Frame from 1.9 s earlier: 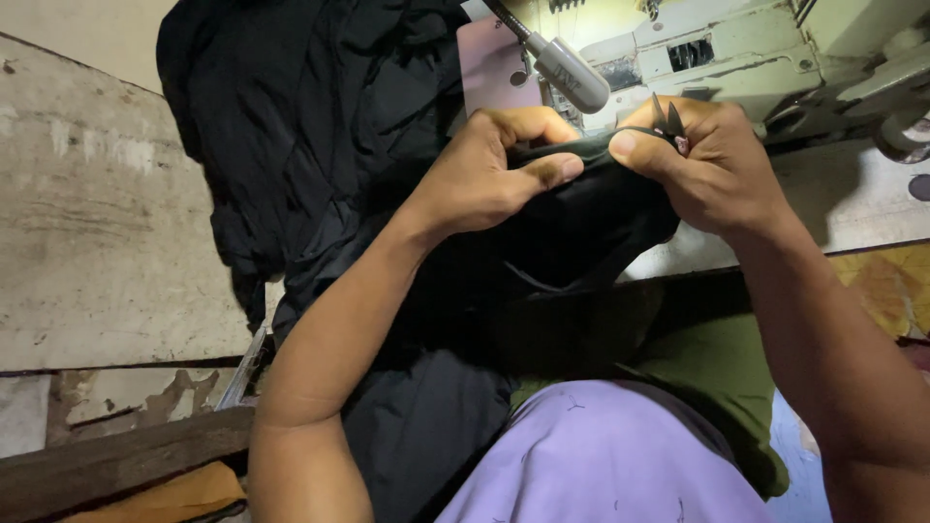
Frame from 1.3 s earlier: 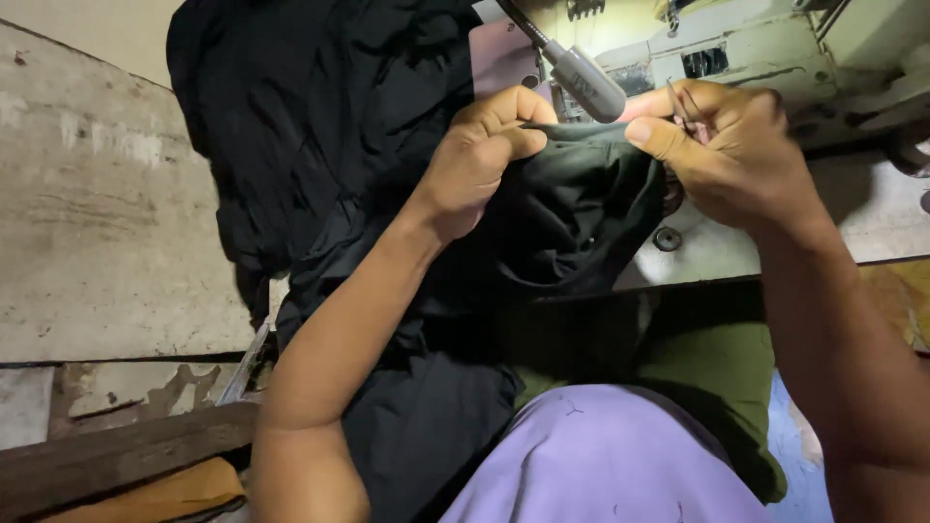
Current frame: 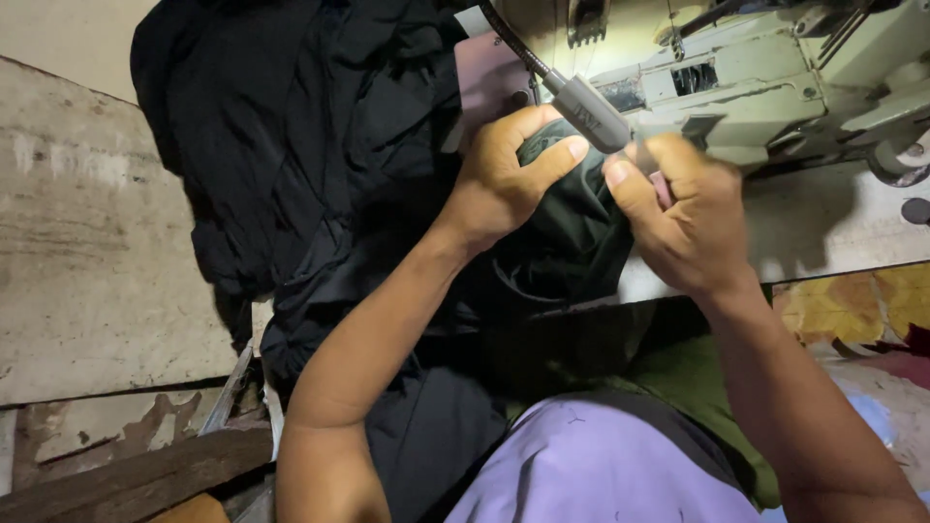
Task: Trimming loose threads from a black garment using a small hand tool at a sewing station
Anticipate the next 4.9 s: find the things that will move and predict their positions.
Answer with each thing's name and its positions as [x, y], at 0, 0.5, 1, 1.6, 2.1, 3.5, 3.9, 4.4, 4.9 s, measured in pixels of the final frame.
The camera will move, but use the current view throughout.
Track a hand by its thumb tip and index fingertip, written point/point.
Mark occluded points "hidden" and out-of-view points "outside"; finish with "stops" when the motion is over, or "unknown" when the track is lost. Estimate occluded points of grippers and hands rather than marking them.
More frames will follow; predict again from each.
pink-handled thread snips: [654, 177] [677, 131] [683, 136] [710, 112] [643, 175] [632, 166] stops
left hand: [577, 144]/[588, 142] [564, 131]/[584, 132] [548, 121]/[559, 130] [581, 145]/[580, 142] [593, 148]/[583, 140] [592, 145]/[580, 147] [581, 140]/[573, 141] [588, 145]/[578, 142] [580, 142]/[571, 143]
right hand: [619, 166]/[633, 179] [627, 145]/[624, 143] [639, 142]/[638, 149] [658, 108]/[667, 119] [613, 165]/[616, 161] [613, 144]/[611, 160] [604, 152]/[616, 176] [603, 147]/[619, 172] [606, 145]/[627, 178]

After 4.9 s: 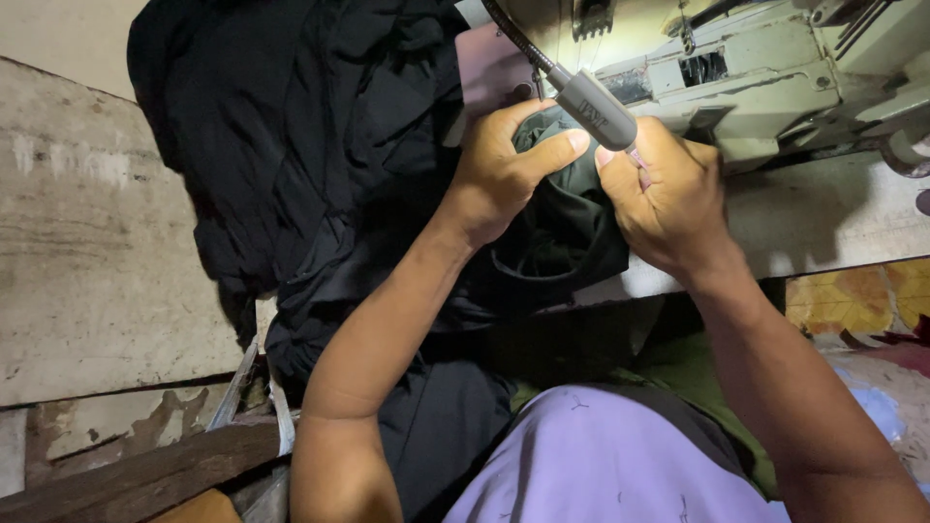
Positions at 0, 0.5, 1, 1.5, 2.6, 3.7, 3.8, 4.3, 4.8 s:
black garment: [552, 241] [552, 241] [553, 241] [554, 240] [539, 261] [552, 250] [552, 247] stops
pink-handled thread snips: [638, 163] [638, 163] [637, 164] [653, 154] [740, 125] [734, 132] [733, 128] [725, 136] [713, 156]
left hand: [584, 138]/[575, 139] [591, 141]/[582, 141] [582, 137]/[579, 148] [580, 146]/[590, 137] [510, 137]/[496, 151] [550, 150]/[552, 130] [545, 137]/[553, 126] [538, 130]/[544, 129] [538, 134]/[544, 130]
right hand: [612, 140]/[633, 174] [609, 138]/[640, 178] [610, 153]/[635, 176] [600, 152]/[622, 119] [683, 111]/[707, 157] [684, 114]/[682, 140] [683, 112]/[681, 135] [673, 120]/[681, 148] [673, 135]/[669, 150]

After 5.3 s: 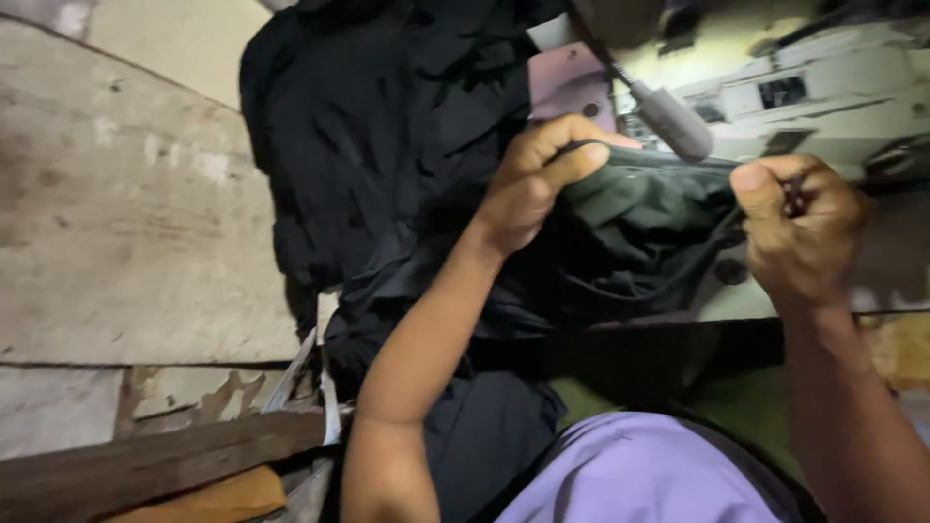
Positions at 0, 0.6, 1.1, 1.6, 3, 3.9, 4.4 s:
pink-handled thread snips: [793, 193] [769, 163] [764, 160] [765, 167] [729, 162] [723, 188] [724, 185]
left hand: [605, 153]/[620, 153] [648, 166]/[645, 159] [624, 154]/[636, 161] [634, 144]/[649, 147] [660, 173]/[652, 164] [660, 173]/[652, 156] [663, 172]/[653, 156]
right hand: [747, 164]/[746, 185] [718, 145]/[715, 160] [717, 143]/[714, 157] [714, 136]/[714, 158] [737, 171]/[714, 169] [698, 173]/[690, 187] [698, 169]/[692, 189]

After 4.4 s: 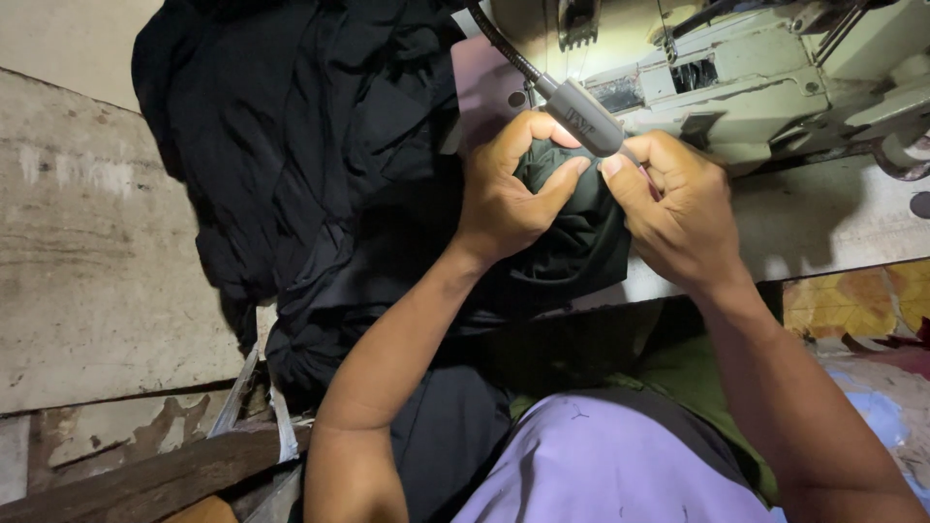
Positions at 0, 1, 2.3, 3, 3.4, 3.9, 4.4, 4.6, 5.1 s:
pink-handled thread snips: [642, 171] [645, 137] [634, 176] [633, 173] [646, 152] [700, 115] [699, 107] [664, 148] [643, 176]
left hand: [582, 162]/[570, 146] [567, 152]/[545, 140] [569, 157]/[553, 145] [569, 162]/[554, 145] [568, 158]/[551, 139] [558, 159]/[549, 139] [562, 157]/[549, 141] [567, 156]/[552, 143] [570, 157]/[557, 144]
right hand: [617, 156]/[613, 176] [631, 143]/[633, 161] [604, 166]/[620, 186] [601, 157]/[617, 160] [623, 147]/[624, 141] [642, 126]/[652, 141] [645, 113]/[649, 133] [634, 151]/[650, 123] [606, 159]/[624, 194]

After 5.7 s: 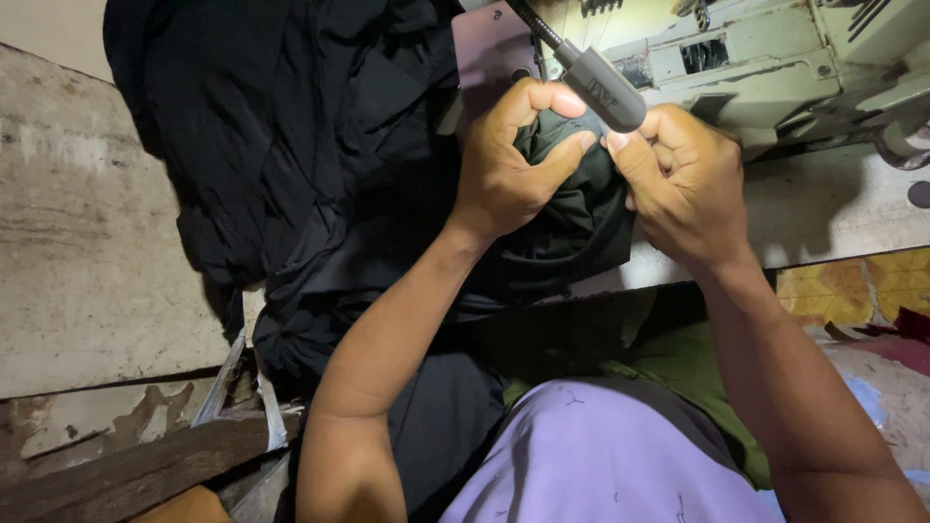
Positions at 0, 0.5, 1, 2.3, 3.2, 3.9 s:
pink-handled thread snips: [651, 151] hidden hidden [639, 154] [673, 139] [693, 154]
left hand: [586, 137]/[572, 118] [594, 142]/[579, 125] [590, 139]/[592, 123] [590, 136]/[588, 122] stops
right hand: [619, 134]/[642, 175] [627, 139]/[624, 176] [608, 135]/[614, 164] [624, 131]/[656, 158] [629, 137]/[638, 146] [628, 136]/[637, 124]

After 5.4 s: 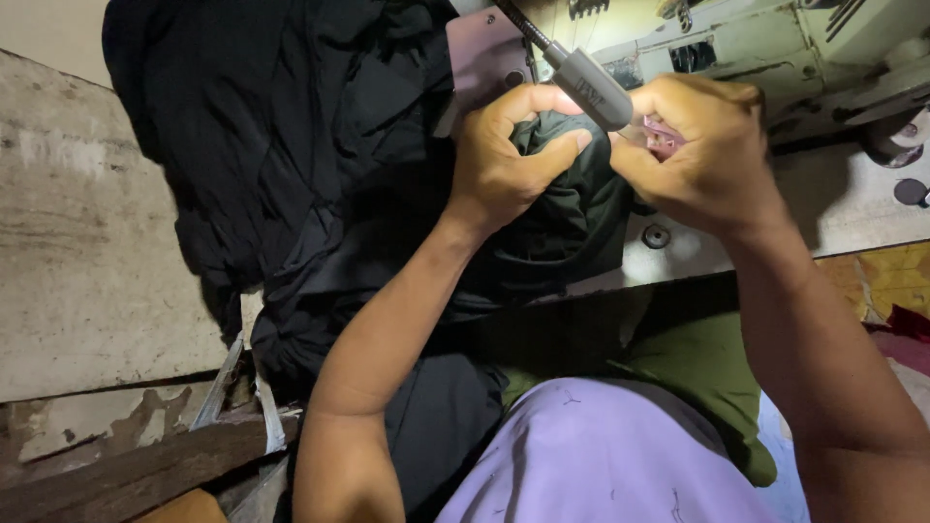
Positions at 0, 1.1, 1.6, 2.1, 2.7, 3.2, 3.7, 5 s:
pink-handled thread snips: [648, 138] [644, 145] [655, 138] [641, 143] [655, 145] [648, 159] [636, 141] [638, 150]
left hand: [581, 135]/[578, 115] [579, 141]/[579, 120] [581, 140]/[577, 120] [580, 141]/[578, 120] [585, 145]/[583, 133] [574, 143]/[584, 135] [554, 128]/[550, 117] [564, 125]/[551, 116]
right hand: [622, 130]/[641, 142] [633, 132]/[637, 134] [632, 123]/[645, 137] [635, 127]/[649, 144] [620, 138]/[622, 156] [609, 158]/[613, 159] [589, 145]/[596, 110] [602, 136]/[615, 158]

